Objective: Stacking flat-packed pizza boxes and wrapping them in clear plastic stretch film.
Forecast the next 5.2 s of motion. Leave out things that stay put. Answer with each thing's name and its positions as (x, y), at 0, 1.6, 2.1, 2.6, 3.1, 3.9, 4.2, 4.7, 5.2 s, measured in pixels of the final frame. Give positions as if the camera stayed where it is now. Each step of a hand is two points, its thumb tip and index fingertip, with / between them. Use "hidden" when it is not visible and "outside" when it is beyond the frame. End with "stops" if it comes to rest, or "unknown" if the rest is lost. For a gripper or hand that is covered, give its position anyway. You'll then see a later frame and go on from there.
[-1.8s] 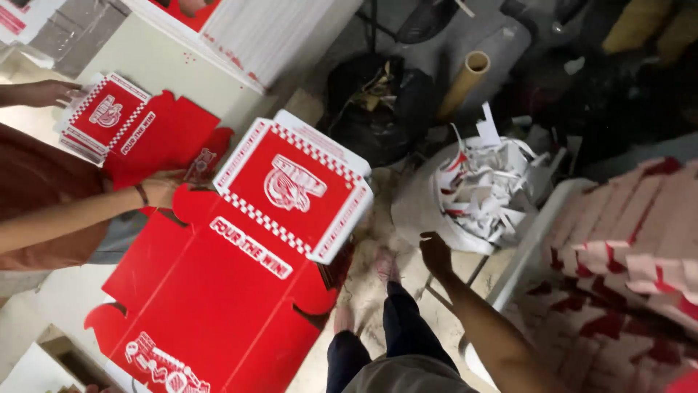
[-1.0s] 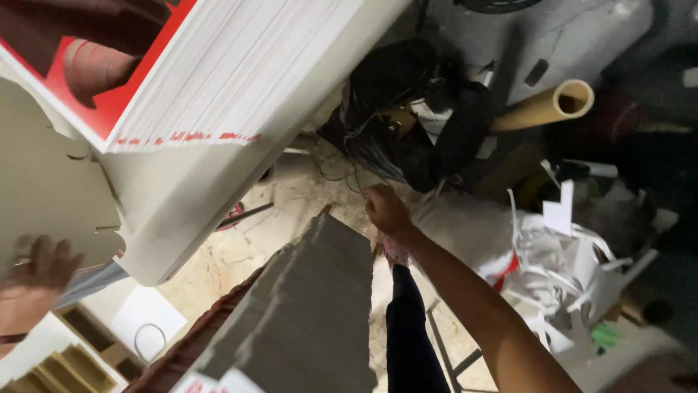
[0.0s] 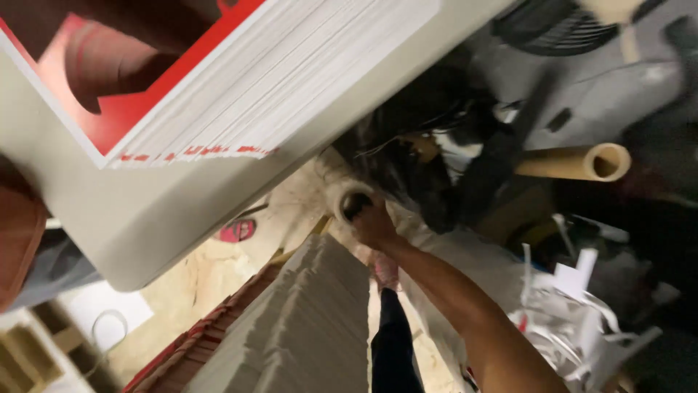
roll of clear stretch film: (351, 203) outside outside outside outside outside outside outside outside
left hand: (12, 294)/(9, 259) outside outside outside outside outside outside outside outside
right hand: (353, 228)/(359, 227) outside outside outside outside outside outside outside outside

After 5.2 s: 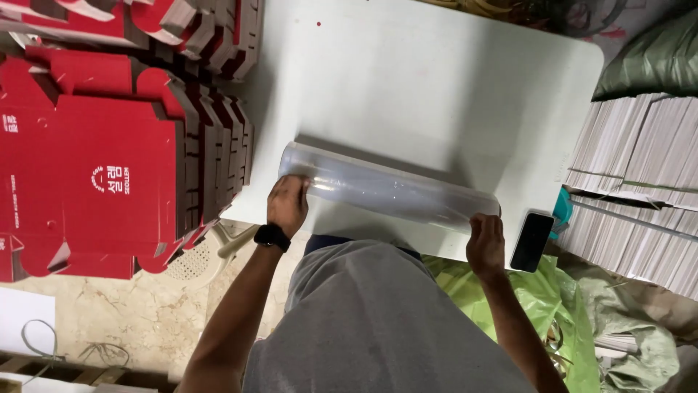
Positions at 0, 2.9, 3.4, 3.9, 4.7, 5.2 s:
roll of clear stretch film: (389, 189) (421, 35) stops

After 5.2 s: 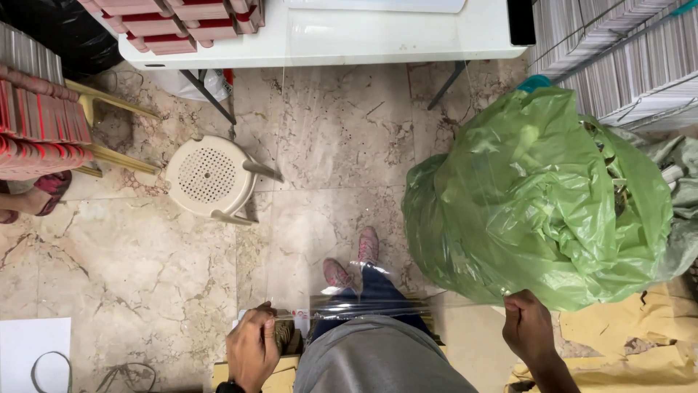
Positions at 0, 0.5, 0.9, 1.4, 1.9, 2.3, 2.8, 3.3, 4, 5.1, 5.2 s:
roll of clear stretch film: (376, 4) (376, 4) (376, 4) (376, 4) (376, 4) (376, 4) outside outside outside outside outside
left hand: (268, 319)/(270, 322) (271, 339)/(273, 339) (301, 332)/(299, 334) (320, 253)/(316, 256) (308, 87)/(310, 55) (314, 102)/(313, 69) outside outside outside outside outside
right hand: (514, 302)/(505, 308) (503, 325)/(493, 325) (447, 310)/(444, 308) (422, 261)/(423, 267) (439, 78)/(443, 45) (438, 90)/(440, 58) outside outside outside (500, 28)/(531, 13) (500, 30)/(530, 18)

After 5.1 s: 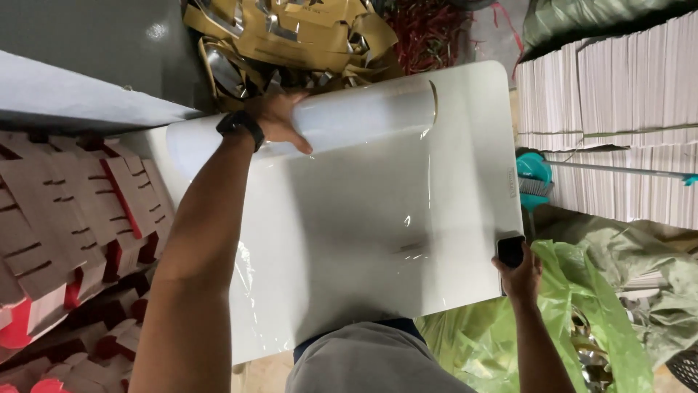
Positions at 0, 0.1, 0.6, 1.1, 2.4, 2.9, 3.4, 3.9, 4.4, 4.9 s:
roll of clear stretch film: (303, 128) (303, 130) (304, 117) (303, 121) (228, 217) stops
black smartphone: (510, 258) (509, 259) (439, 172) (423, 147) (404, 184) stops
left hand: (307, 160)/(308, 97) (307, 165)/(308, 102) (307, 147)/(308, 94) (310, 168)/(313, 109) outside outside outside outside outside outside
right hand: (489, 262)/(525, 243) (489, 263)/(522, 244) (429, 180)/(449, 152) (412, 152)/(439, 123) outside/(186, 372) outside outside outside outside outside

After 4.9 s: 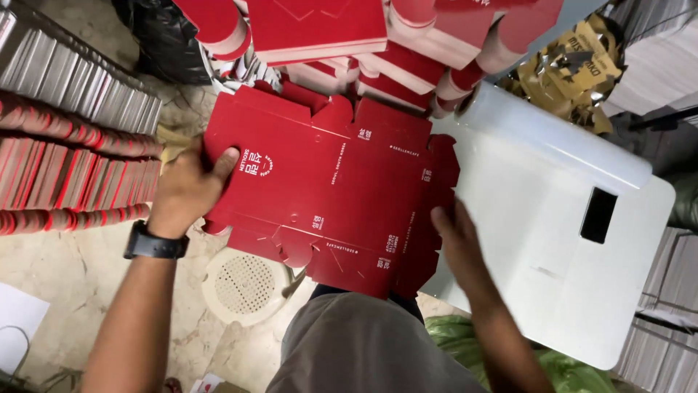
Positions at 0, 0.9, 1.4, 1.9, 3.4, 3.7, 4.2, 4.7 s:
thick bundle of flat red boxes: (327, 191) (333, 194) (334, 195) (327, 197) (371, 223) (359, 199) (344, 207) (365, 170)
left hand: (237, 147)/(213, 144) (239, 90)/(235, 89) (236, 79)/(222, 106) (237, 122)/(220, 163) (218, 251)/(199, 254) (237, 197)/(237, 189) (229, 196)/(208, 206) (229, 186)/(213, 169)
right hand: (434, 198)/(438, 187) (421, 215)/(434, 192) (421, 215)/(430, 192) (422, 212)/(432, 187) (494, 264)/(534, 216) (467, 231)/(492, 220) (467, 232)/(501, 198) (488, 204)/(495, 205)

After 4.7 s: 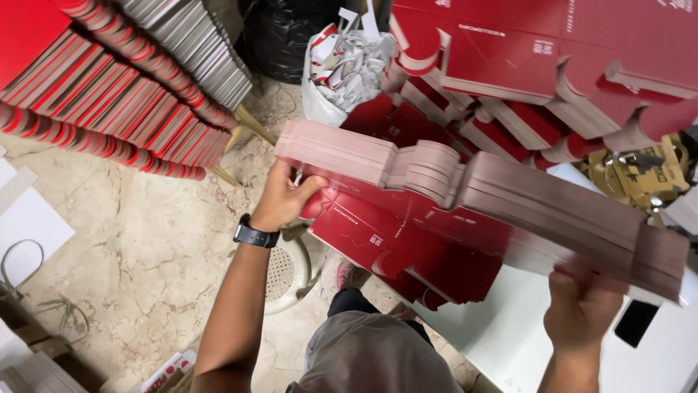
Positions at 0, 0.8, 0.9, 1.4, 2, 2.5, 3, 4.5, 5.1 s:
thick bundle of flat red boxes: (469, 202) outside (595, 392) (569, 334) (567, 326) (570, 327) (567, 326) (582, 346) (582, 346)
bundle of flat red boxes: (409, 240) (409, 240) (409, 240) (409, 240) (409, 240) (409, 240) (409, 240) (409, 200) (413, 199)
left hand: (327, 177)/(319, 158) (548, 359)/(530, 321) (544, 348)/(522, 319) (517, 293)/(498, 283) (484, 287)/(473, 272) (484, 288)/(471, 270) (488, 288)/(478, 269) (324, 160)/(320, 153) (330, 155)/(323, 152)
right hand: (561, 270)/(568, 273) outside outside (586, 360)/(577, 357) (599, 353)/(590, 354) (599, 370)/(604, 366) (590, 371)/(599, 367) (486, 259)/(486, 262) (486, 258)/(489, 262)

